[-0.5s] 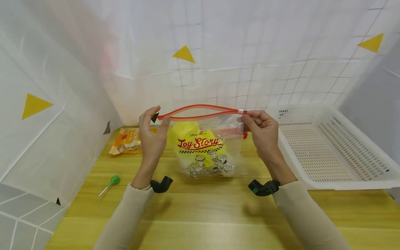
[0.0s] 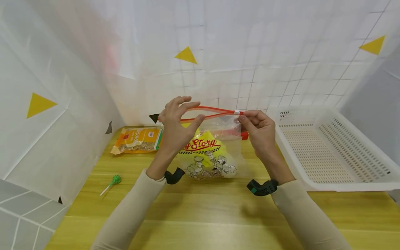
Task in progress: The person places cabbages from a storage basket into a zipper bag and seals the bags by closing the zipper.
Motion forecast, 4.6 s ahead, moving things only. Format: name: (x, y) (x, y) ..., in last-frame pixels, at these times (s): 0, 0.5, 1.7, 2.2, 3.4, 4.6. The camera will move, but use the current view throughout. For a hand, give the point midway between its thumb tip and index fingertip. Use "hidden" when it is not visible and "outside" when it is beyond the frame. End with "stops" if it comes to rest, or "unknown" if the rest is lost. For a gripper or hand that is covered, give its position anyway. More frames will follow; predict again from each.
clear Toy Story zipper bag with red zip: (205, 146) (204, 147) (202, 151) (202, 153) (206, 152) (213, 153)
yellow-white napa cabbage: (191, 147) (188, 147) (184, 149) (185, 151) (191, 152) (197, 151)
yellow-white napa cabbage: (211, 153) (210, 154) (210, 156) (210, 158) (214, 157) (220, 158)
left hand: (206, 110) (222, 109) (233, 122) (233, 127) (227, 125) (218, 125)
right hand: (245, 116) (242, 117) (234, 125) (236, 130) (245, 125) (252, 123)

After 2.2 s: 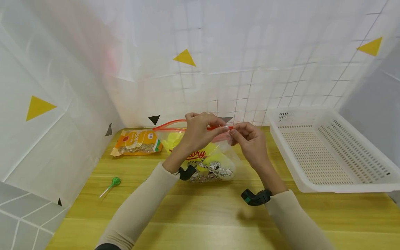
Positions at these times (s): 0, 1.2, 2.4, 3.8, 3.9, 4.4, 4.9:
clear Toy Story zipper bag with red zip: (201, 154) (205, 153) (212, 154) stops
yellow-white napa cabbage: (184, 152) (190, 153) (196, 153) stops
yellow-white napa cabbage: (209, 159) (213, 158) (218, 159) stops
left hand: (232, 128) (226, 126) (217, 127) (215, 132) (215, 131) (211, 130) (208, 130)
right hand: (235, 131) (244, 126) (250, 125) (245, 126) stops

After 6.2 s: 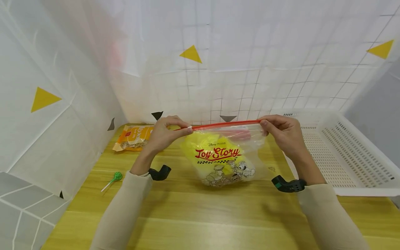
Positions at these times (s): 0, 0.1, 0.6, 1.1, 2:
left hand: (196, 131) (194, 132) (186, 131) (188, 130) (184, 123)
right hand: (264, 122) (266, 122) (271, 122) (269, 129) (261, 128)

